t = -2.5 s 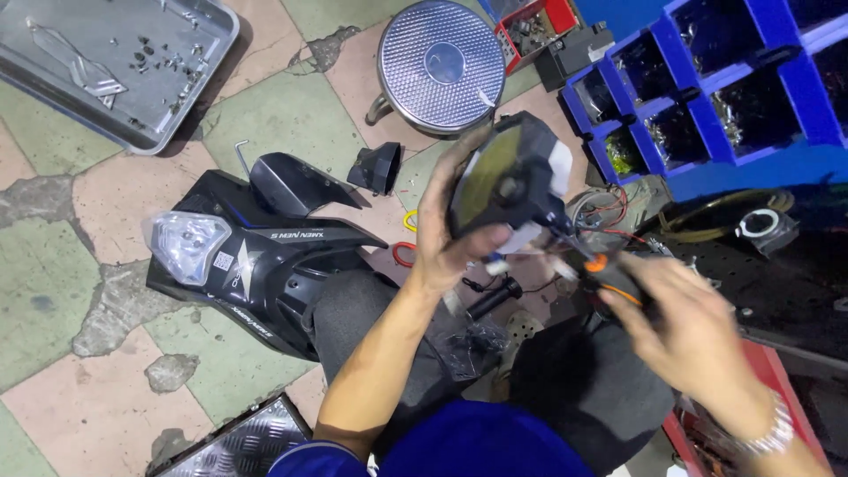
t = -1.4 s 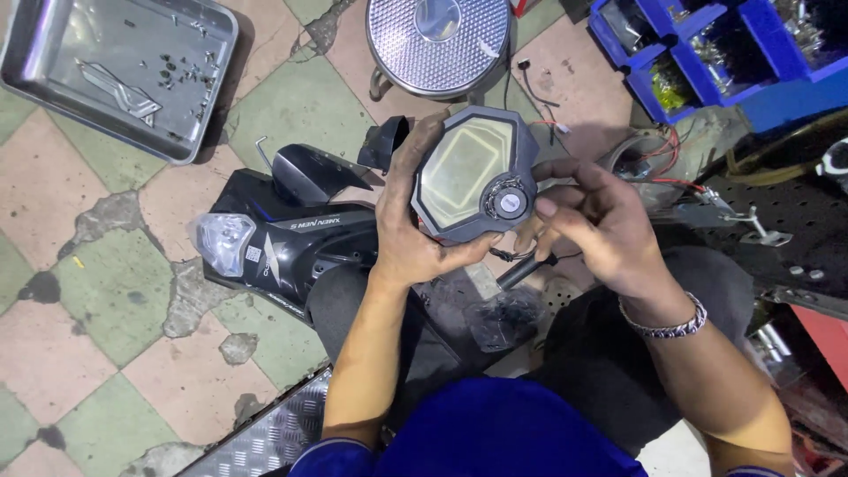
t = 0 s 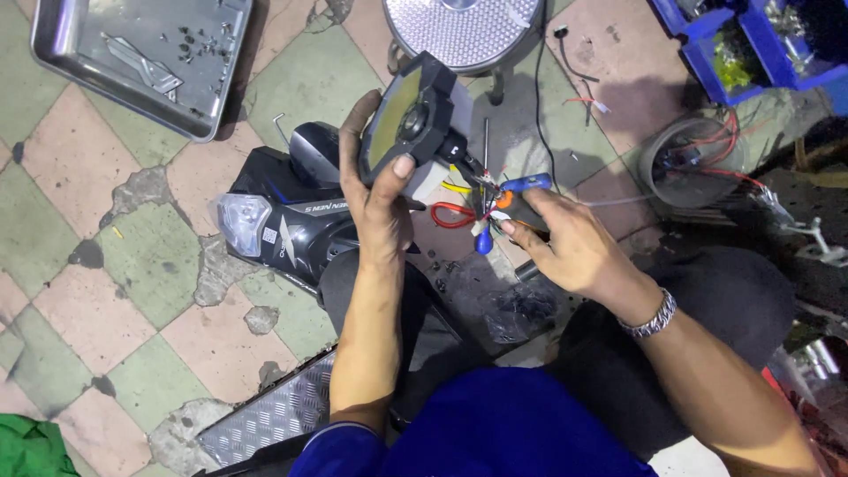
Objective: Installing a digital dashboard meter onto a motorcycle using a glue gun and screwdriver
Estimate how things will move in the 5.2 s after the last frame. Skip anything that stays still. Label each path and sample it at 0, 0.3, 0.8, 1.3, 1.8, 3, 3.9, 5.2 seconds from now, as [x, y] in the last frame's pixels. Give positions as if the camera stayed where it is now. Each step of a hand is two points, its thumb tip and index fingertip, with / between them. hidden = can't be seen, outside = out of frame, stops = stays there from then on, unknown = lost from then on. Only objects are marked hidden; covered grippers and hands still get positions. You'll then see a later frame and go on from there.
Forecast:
digital dashboard meter: [415, 126] [403, 123] [409, 115] [390, 121] [357, 118] hidden hidden hidden
orange and black screwdriver: [504, 200] [498, 202] [496, 199] [493, 219] [505, 231] hidden hidden hidden
left hand: [409, 164]/[373, 98] [400, 148]/[369, 98] [411, 127]/[382, 97] [395, 172]/[369, 95] [368, 161]/[332, 103] unknown
right hand: [507, 227]/[517, 205] [497, 229]/[503, 201] [495, 229]/[495, 222] [497, 247]/[499, 266] [509, 260]/[523, 282] unknown

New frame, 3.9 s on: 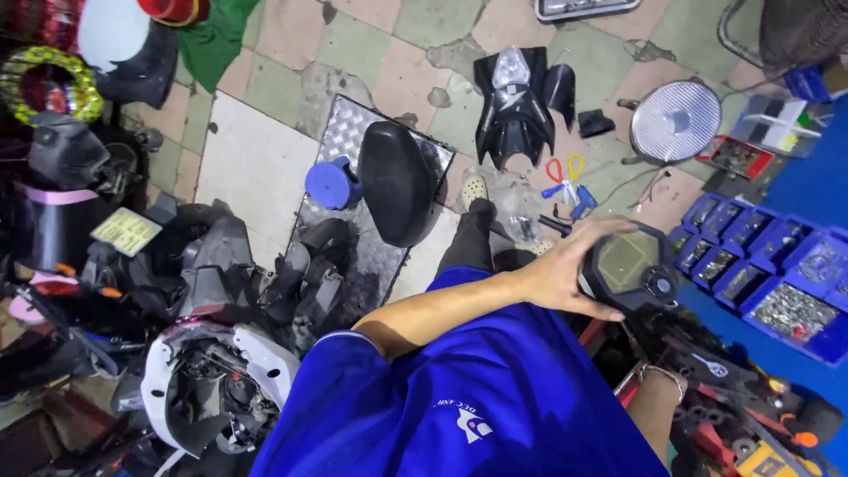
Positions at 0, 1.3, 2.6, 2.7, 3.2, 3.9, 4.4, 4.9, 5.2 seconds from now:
digital dashboard meter: [631, 269] [344, 54] outside outside [7, 359] [55, 425] [69, 432] [55, 424] [118, 407]
left hand: [623, 319]/[629, 226] [318, 104]/[229, 48] outside/[19, 251] outside/[8, 278] outside/[25, 378] [40, 428]/[79, 427] [54, 439]/[92, 432] [42, 431]/[75, 428] [109, 415]/[128, 408]
right hand: [610, 257]/[615, 256] [419, 102]/[420, 45] outside/[6, 133] outside outside [35, 398]/[40, 397] [42, 402]/[46, 397] [34, 392]/[42, 385] [109, 386]/[110, 389]

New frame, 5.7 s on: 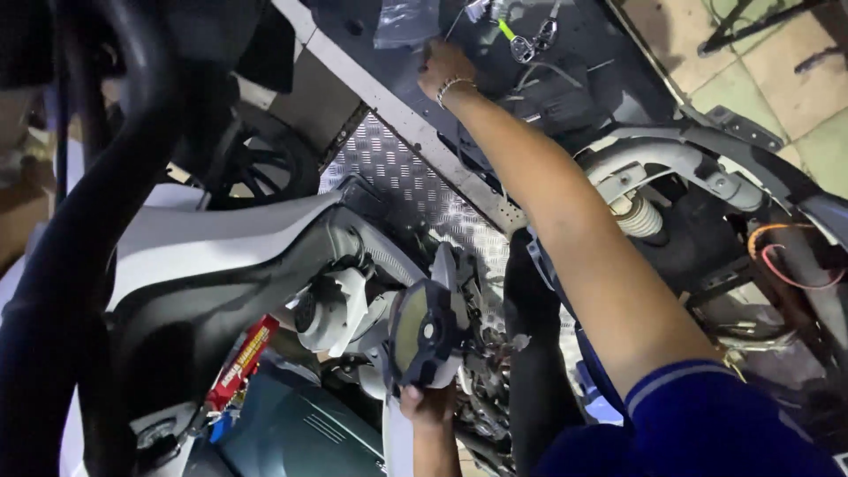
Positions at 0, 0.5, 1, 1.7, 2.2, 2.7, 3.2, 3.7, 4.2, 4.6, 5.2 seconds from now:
digital dashboard meter: [424, 337] [414, 331] [408, 318] [502, 375] outside outside hidden hidden hidden hidden hidden
left hand: [417, 384]/[397, 323] [402, 383]/[405, 318] [396, 369]/[389, 307] [497, 442]/[483, 342] outside outside unknown
right hand: [425, 69]/[425, 64] [450, 82]/[460, 74] [604, 79]/[595, 54] outside outside outside outside unknown

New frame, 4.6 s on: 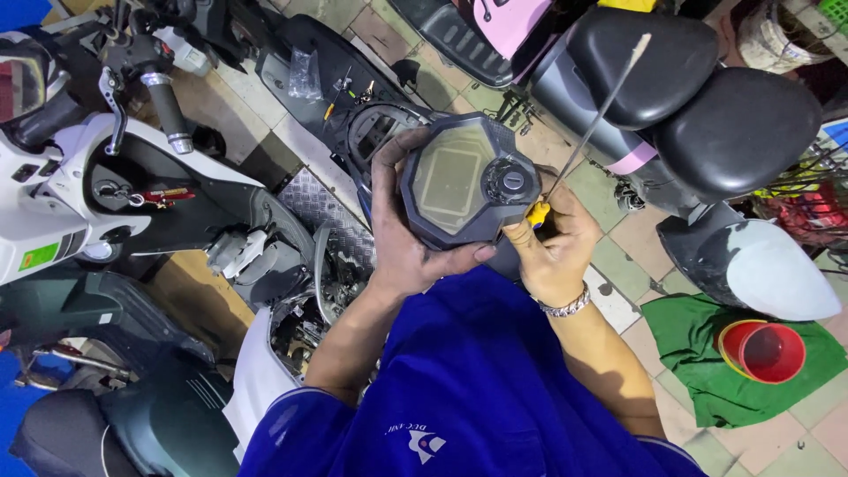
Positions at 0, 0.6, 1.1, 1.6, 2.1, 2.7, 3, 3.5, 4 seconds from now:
digital dashboard meter: [466, 182] [473, 163] [492, 188] [492, 191] [485, 174] [483, 267] [486, 314] [458, 314] [457, 323]
long yellow-handled screwdriver: [549, 196] [578, 174] [575, 181] [583, 179] [566, 183] [529, 251] [517, 291] [567, 298] [579, 340]
left hand: [504, 256]/[424, 132] [490, 249]/[425, 109] [516, 269]/[463, 142] [517, 271]/[469, 142] [529, 227]/[485, 136] [504, 284]/[503, 217] [501, 323]/[499, 281] [438, 299]/[451, 282] [433, 307]/[462, 288]
right hand: [502, 216]/[519, 182] [535, 203]/[549, 166] [545, 203]/[546, 187] [543, 207]/[544, 175] [518, 199]/[536, 167] [511, 285]/[502, 238] [506, 320]/[494, 279] [576, 305]/[570, 300] [585, 342]/[590, 337]

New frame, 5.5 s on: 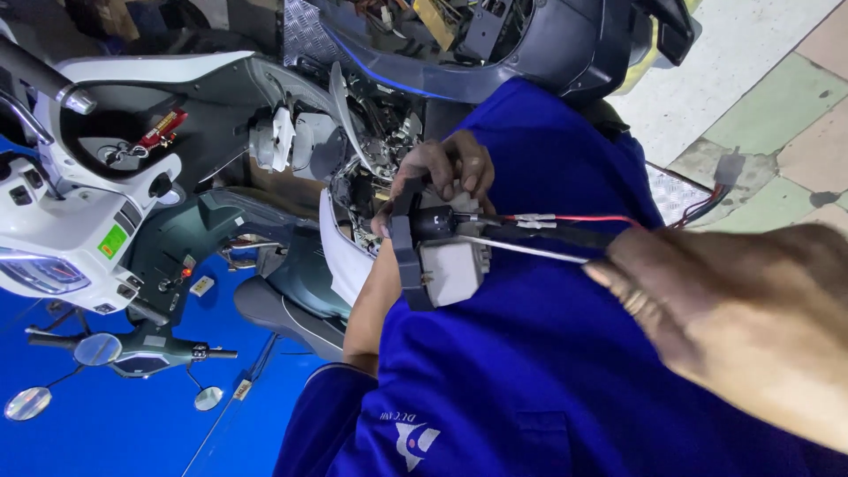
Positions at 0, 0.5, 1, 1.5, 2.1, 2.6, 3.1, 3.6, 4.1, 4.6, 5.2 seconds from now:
digital dashboard meter: [436, 246] [432, 248] [437, 252] [436, 245] [440, 247] [447, 251] [432, 260] [440, 260] [435, 253] [427, 273] [423, 264]
long yellow-handled screwdriver: [590, 262] [574, 251] [580, 250] [583, 242] [578, 246] [588, 238] [612, 231] [610, 232] [598, 219] stops
left hand: [382, 233]/[445, 193] [383, 229]/[444, 195] [392, 235]/[433, 200] [395, 224]/[432, 188] [397, 227]/[434, 193] [409, 226]/[446, 198] [432, 233]/[460, 202] [446, 235]/[468, 205] [422, 222]/[457, 192] [416, 246]/[440, 216] [391, 240]/[424, 211]
right hand: [602, 277]/[652, 279] [589, 270]/[604, 248] [585, 263]/[596, 254] [585, 248]/[600, 237] [571, 246]/[584, 242] [581, 238]/[594, 231] [603, 231]/[612, 231] [601, 229]/[609, 227] [591, 214]/[600, 210] [586, 213]/[596, 208] [589, 220]/[608, 209]

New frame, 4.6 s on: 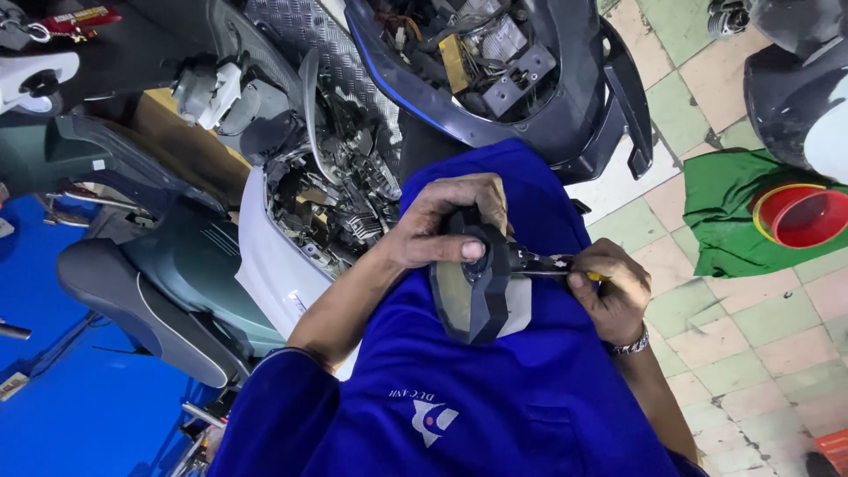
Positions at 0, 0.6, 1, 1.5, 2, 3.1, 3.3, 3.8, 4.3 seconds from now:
long yellow-handled screwdriver: [572, 274] [584, 274] [594, 282] [608, 287] [600, 294] [582, 308] [591, 309] [585, 300] [575, 302]
left hand: [485, 254]/[498, 235] [456, 243]/[481, 227] [456, 243]/[483, 233] [449, 236]/[480, 225] [438, 245]/[472, 235] [435, 253]/[472, 242] [435, 257]/[470, 243] [440, 253]/[473, 242] [446, 251]/[475, 235]
right hand: [570, 267]/[574, 266] [581, 273]/[592, 269] [591, 281]/[601, 275] [608, 284]/[621, 283] [597, 294]/[616, 286] [583, 307]/[600, 308] [591, 312]/[608, 308] [587, 299]/[602, 297] [573, 301]/[593, 301]

